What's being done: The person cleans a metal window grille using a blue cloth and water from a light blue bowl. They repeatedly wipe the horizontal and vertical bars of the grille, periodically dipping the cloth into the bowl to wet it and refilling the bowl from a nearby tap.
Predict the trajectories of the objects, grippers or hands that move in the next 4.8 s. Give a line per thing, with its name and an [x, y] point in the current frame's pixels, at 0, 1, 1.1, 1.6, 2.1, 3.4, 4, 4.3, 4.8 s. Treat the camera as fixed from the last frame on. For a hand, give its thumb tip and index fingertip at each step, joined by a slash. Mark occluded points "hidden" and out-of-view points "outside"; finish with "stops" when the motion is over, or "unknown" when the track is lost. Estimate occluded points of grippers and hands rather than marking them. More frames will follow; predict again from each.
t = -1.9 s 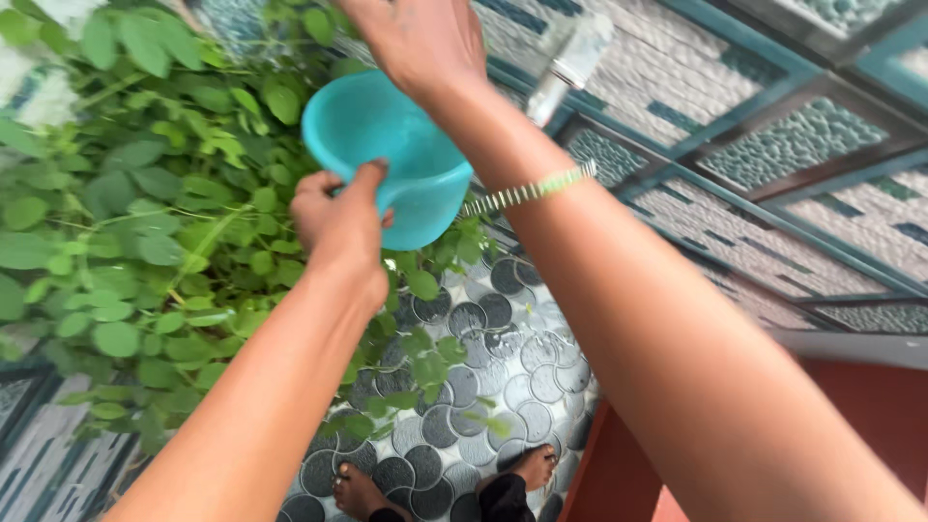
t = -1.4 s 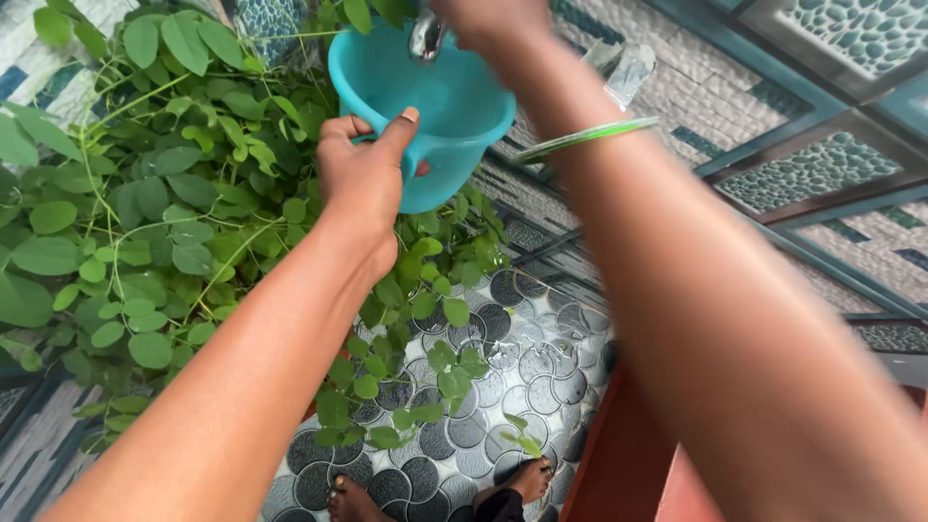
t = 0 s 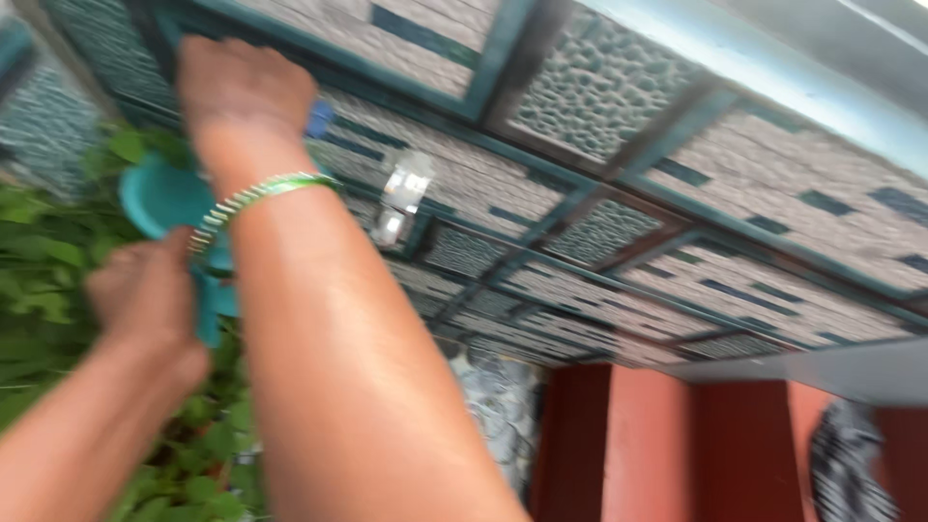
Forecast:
light blue plastic bowl with handle: [177, 225] [212, 238] [205, 237] [251, 260] [219, 256] [367, 318] outside outside [750, 3]
small blue cloth: [316, 119] [322, 136] [318, 137] [326, 143] [333, 149] [315, 320] [754, 22] [690, 56] [626, 76]
chrome tap handle: hidden [184, 82] [180, 83] [208, 131] [199, 129] [238, 126] stops
left hand: [190, 224]/[181, 253] [178, 225]/[176, 245] [169, 224]/[170, 247] [215, 270]/[214, 286] [189, 265]/[183, 281] [260, 332]/[284, 361] outside outside outside
right hand: [243, 85]/[246, 89] [221, 91]/[179, 71] [214, 96]/[174, 78] [247, 147]/[194, 110] [226, 155]/[194, 105] [305, 343]/[307, 296] outside [713, 120]/[648, 70] [629, 110]/[587, 74]

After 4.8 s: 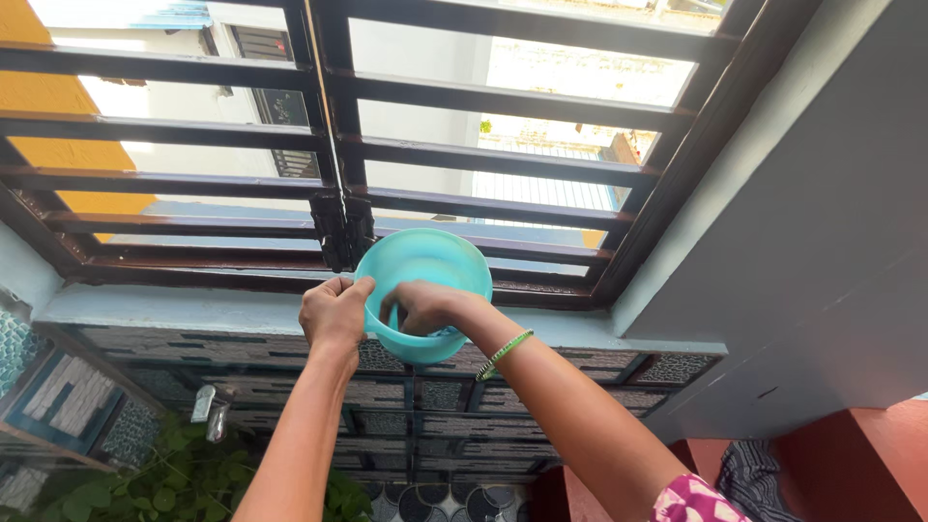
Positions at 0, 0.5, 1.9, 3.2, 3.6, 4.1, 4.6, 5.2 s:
small blue cloth: [406, 316] [421, 322] [417, 255] [417, 249] [402, 256] [409, 224] [407, 156] [354, 135]
right hand: [409, 335]/[388, 318] [399, 335]/[405, 339] [391, 257]/[409, 279] [400, 241]/[417, 280] [384, 261]/[401, 247] [401, 234]/[401, 209] [415, 175]/[408, 145] [363, 166]/[371, 122]

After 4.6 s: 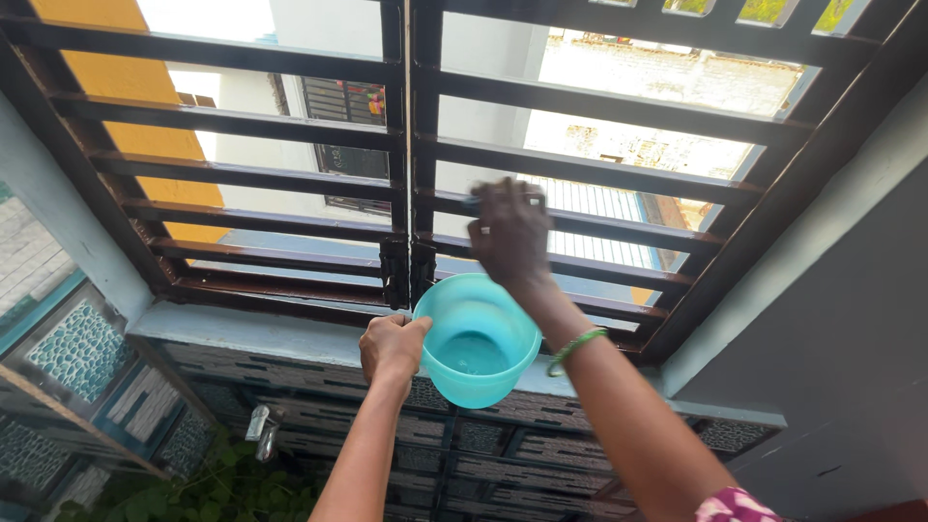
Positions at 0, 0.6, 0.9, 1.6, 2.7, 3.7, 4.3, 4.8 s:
light blue plastic bowl with handle: [476, 339] [479, 340] [482, 336] [452, 334] [736, 421] outside outside outside
small blue cloth: [477, 202] [428, 181] [610, 206] [527, 209] [804, 385] outside outside [852, 491]
left hand: [427, 327]/[424, 343] [433, 325]/[431, 338] [429, 325]/[427, 342] [403, 326]/[398, 334] [679, 378]/[665, 381] outside outside [841, 485]/[825, 453]
right hand: [483, 219]/[479, 191] [434, 209]/[444, 169] [608, 219]/[615, 187] [537, 235]/[529, 195] [773, 404]/[781, 391] outside outside [858, 481]/[850, 481]

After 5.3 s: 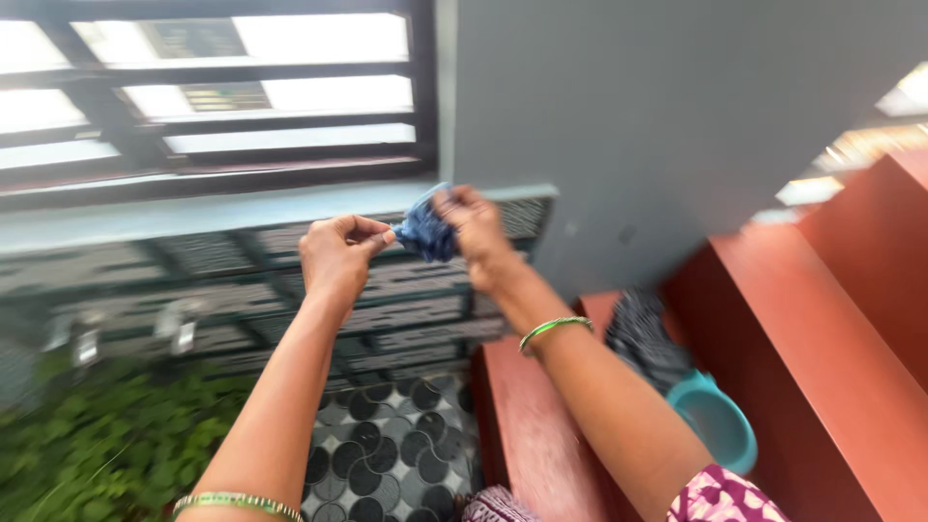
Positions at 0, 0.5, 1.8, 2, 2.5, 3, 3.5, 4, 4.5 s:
small blue cloth: [428, 229] [291, 211] [123, 108] [127, 113] [209, 107] [297, 105] [256, 114] [254, 115] [267, 157]
left hand: [391, 240]/[383, 234] [204, 229]/[206, 225] [45, 117]/[133, 129] [24, 124]/[118, 126] [134, 105]/[156, 114] [250, 142]/[220, 111] [243, 123]/[203, 98] [260, 127]/[219, 111] [245, 141]/[221, 120]
right hand: [435, 198]/[435, 203] [338, 139]/[324, 149] [141, 126]/[136, 84] [144, 128]/[119, 92] [243, 138]/[224, 98] [317, 127]/[307, 92] [273, 132]/[266, 99] [288, 145]/[261, 103] [286, 180]/[262, 149]

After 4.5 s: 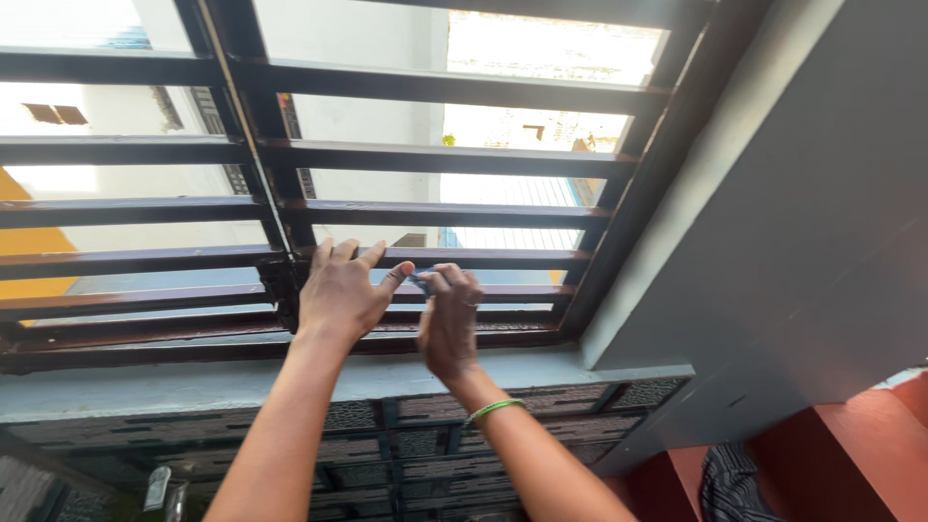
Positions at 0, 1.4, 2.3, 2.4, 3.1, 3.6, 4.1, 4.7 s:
small blue cloth: [423, 280] [460, 284] [325, 130] [331, 137] [288, 133] [534, 144] [292, 119] [494, 35]
left hand: [413, 268]/[380, 244] [417, 282]/[386, 239] [336, 186]/[306, 147] [341, 196]/[309, 152] [377, 264]/[344, 191] [347, 270]/[337, 184] [351, 249]/[350, 171] [362, 177]/[347, 127]
right hand: [433, 300]/[425, 275] [467, 306]/[467, 275] [339, 159]/[330, 110] [365, 154]/[341, 118] [331, 177]/[300, 107] [543, 165]/[546, 131] [345, 167]/[302, 94] [503, 45]/[502, 4]

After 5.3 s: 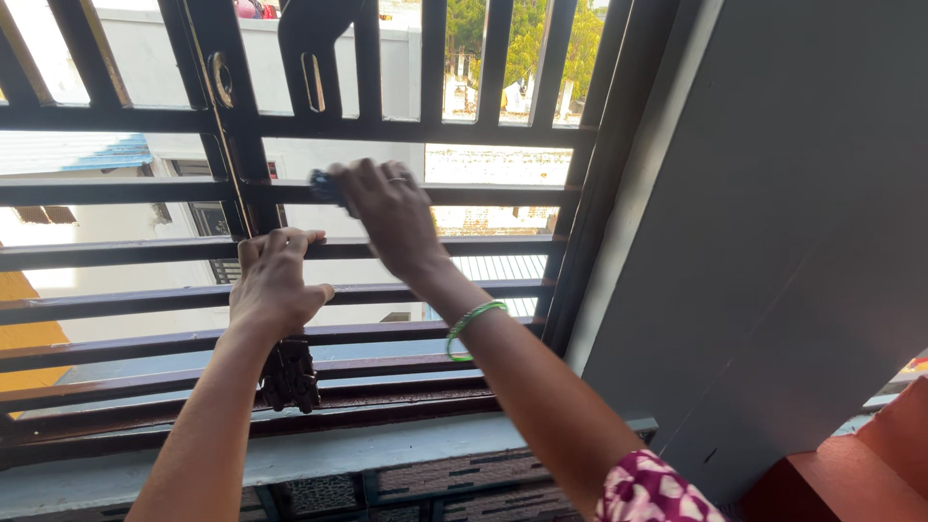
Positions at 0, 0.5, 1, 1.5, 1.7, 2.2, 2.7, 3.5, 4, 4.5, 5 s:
small blue cloth: [328, 186] [368, 183] [440, 186] [361, 240] [396, 253] [485, 287] hidden hidden [481, 310] [360, 334] [383, 337]
left hand: [332, 296]/[315, 240] [328, 311]/[313, 234] [312, 307]/[315, 239] [328, 255]/[320, 220] [357, 250]/[345, 223] [393, 268]/[359, 245] [394, 276]/[360, 237] [395, 295]/[367, 247] [386, 306]/[358, 246] [390, 306]/[363, 237] [378, 310]/[353, 238]
right hand: [371, 199]/[338, 166] [390, 211]/[378, 169] [472, 219]/[448, 180] [363, 262]/[370, 223] [324, 275]/[318, 236] [481, 291]/[480, 272] [313, 325]/[309, 298] [344, 321]/[343, 295] [477, 315]/[482, 291] [353, 344]/[369, 318] [397, 356]/[378, 342]

